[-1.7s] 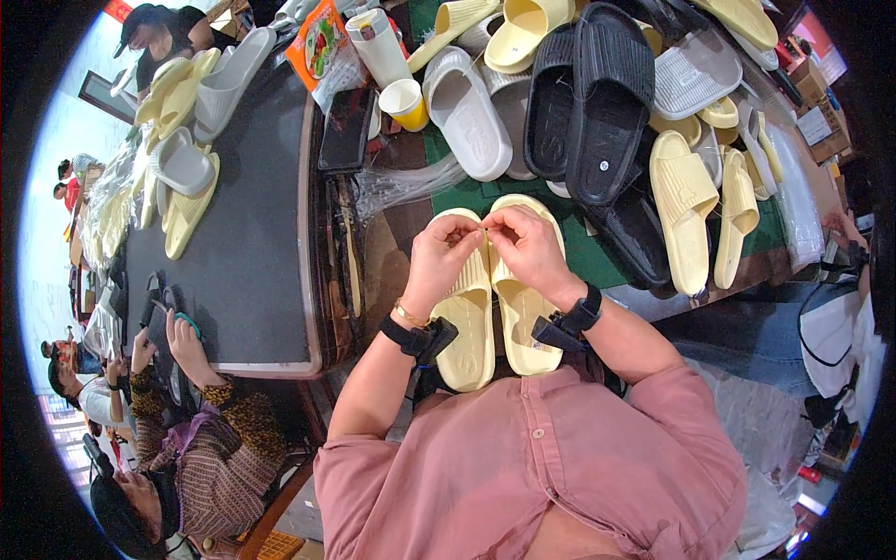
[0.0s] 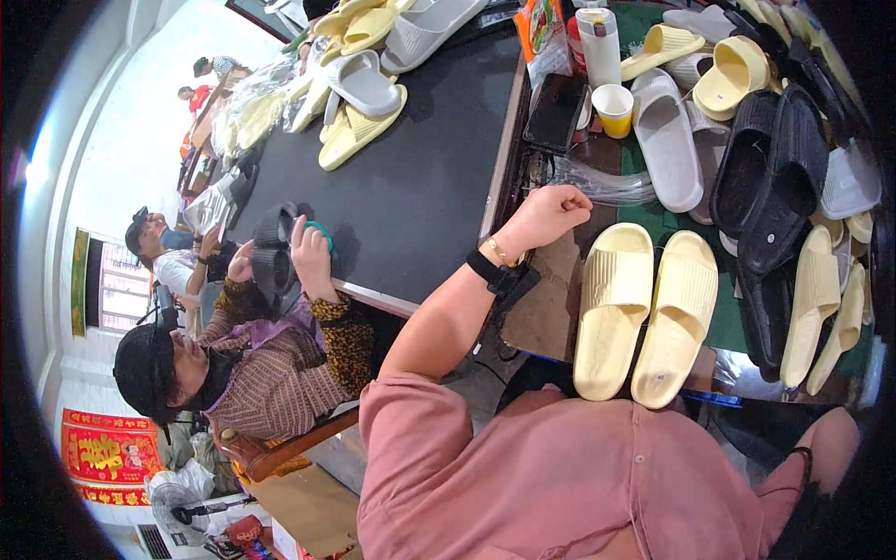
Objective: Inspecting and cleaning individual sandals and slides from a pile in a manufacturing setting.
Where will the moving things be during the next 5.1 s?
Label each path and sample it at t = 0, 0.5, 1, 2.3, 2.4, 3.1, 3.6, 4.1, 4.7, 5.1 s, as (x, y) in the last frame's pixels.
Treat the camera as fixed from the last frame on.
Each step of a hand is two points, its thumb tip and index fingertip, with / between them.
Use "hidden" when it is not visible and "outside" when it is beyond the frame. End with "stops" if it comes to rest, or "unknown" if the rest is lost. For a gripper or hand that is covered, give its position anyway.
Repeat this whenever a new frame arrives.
pair of yellow slides: (647, 315) (647, 315) (647, 315) (634, 296) (633, 295) (843, 287) (851, 265) (861, 266) stops
pair of black slides: (276, 255) (276, 255) (276, 255) (276, 255) (276, 255) (276, 255) (276, 255) (276, 255) (276, 255) (326, 154)
left hand: (586, 215)/(585, 208) (585, 218)/(586, 212) (586, 220)/(587, 213) (564, 225)/(568, 215) (564, 224)/(567, 214) (558, 223)/(563, 213) (559, 223)/(560, 213) (576, 229)/(577, 218) (410, 116)/(407, 111) (384, 135)/(379, 126)

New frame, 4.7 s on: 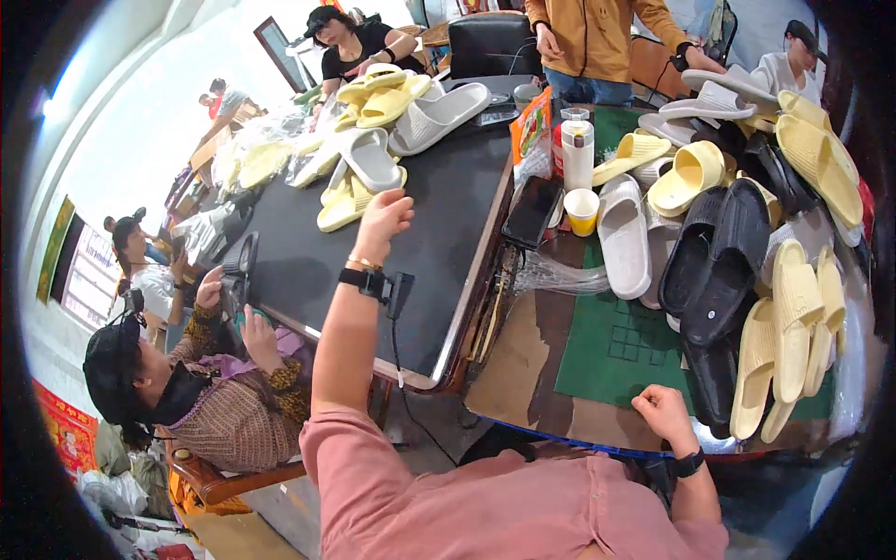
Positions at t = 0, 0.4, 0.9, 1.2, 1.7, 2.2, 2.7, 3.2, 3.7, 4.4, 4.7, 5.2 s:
pair of black slides: (241, 280) (326, 216) (344, 245) (342, 253) (416, 255) (616, 350) (604, 365) (593, 376) (603, 372) (633, 357) stops
left hand: (409, 199)/(406, 192) (379, 209)/(375, 200) (358, 234)/(356, 221) (326, 255)/(312, 234) (376, 243)/(383, 243) (576, 380)/(575, 353) (540, 355)/(524, 323) (520, 372)/(510, 343) (534, 373)/(530, 341) (604, 412)/(607, 409) (606, 403)/(608, 405) (539, 346)/(552, 350)
right hand: (635, 401)/(641, 403) (639, 397)/(643, 401) (642, 400)/(647, 404) (642, 399)/(645, 402) (638, 399)/(642, 401) (631, 409)/(648, 369) (641, 402)/(664, 379) (639, 384)/(637, 376) (654, 369)/(661, 352) (608, 376)/(598, 369) (606, 377)/(607, 350) (615, 428)/(613, 426)

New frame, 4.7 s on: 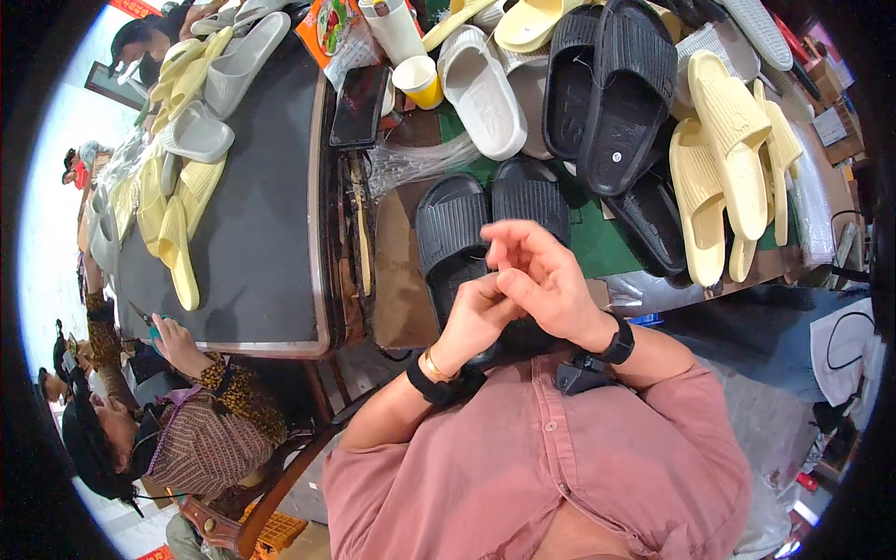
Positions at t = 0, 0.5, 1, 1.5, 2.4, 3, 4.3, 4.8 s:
pair of black slides: (493, 245) (493, 245) (493, 245) (493, 245) (494, 260) (489, 272) stops
thin clear plastic tie: hidden (394, 248) (452, 319) (449, 291) hidden hidden hidden hidden
left hand: (523, 289)/(527, 289) (410, 255)/(429, 253) (455, 315)/(459, 337) (446, 293)/(446, 292) (489, 279)/(478, 266) (496, 296)/(482, 293) (533, 335)/(530, 287) (540, 322)/(522, 266)
right hand: (495, 269)/(486, 234) (547, 311)/(545, 308) (545, 334)/(549, 327) (534, 289)/(540, 282) (558, 250)/(558, 225) (557, 263)/(552, 222) (549, 273)/(549, 222) (534, 214)/(540, 184)

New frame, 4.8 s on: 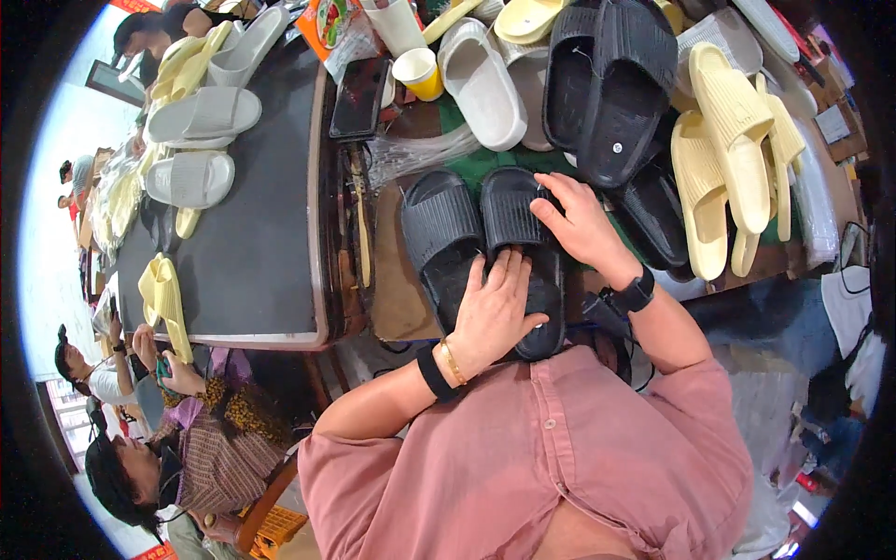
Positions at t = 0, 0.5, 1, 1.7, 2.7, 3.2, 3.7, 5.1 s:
pair of black slides: (486, 259) (490, 262) (490, 259) (492, 266) (495, 281) (497, 273) (497, 274) (501, 254)
left hand: (541, 316)/(524, 259) (420, 217)/(411, 208) (408, 190)/(407, 189) (471, 189)/(467, 185) (468, 196)/(465, 190) (467, 197)/(462, 193) (465, 200)/(462, 195) (458, 183)/(443, 161)
right hand: (535, 206)/(541, 176) (531, 203)/(543, 174) (525, 195)/(523, 174) (490, 176)/(487, 169) (481, 183)/(480, 176) (477, 185)/(478, 177) (477, 189)/(476, 177) (605, 259)/(590, 262)

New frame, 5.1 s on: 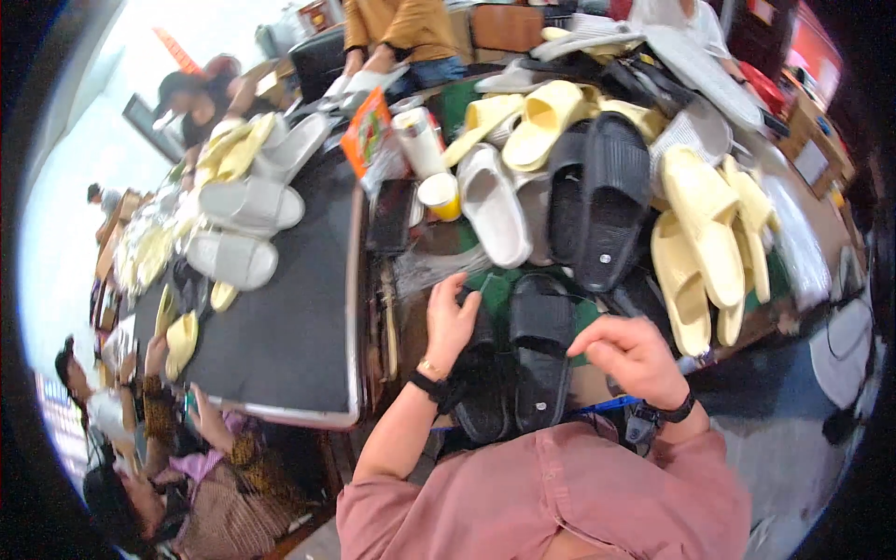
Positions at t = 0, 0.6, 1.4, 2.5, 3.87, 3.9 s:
pair of black slides: (511, 353) (504, 350) (660, 111) (671, 128) stops
pair of light gray slides: (241, 231) (241, 231) (241, 231) (241, 231) (434, 305) (450, 323)
left hand: (474, 294)/(461, 275) (413, 280)/(412, 272) (393, 273)/(400, 270) (272, 256)/(276, 255) (283, 292)/(267, 295) (325, 302)/(303, 300)
right hand: (593, 351)/(582, 354) (493, 350)/(522, 348) (668, 91)/(680, 91) (552, 340)/(551, 343) (568, 322)/(558, 334) (571, 319)/(559, 332)

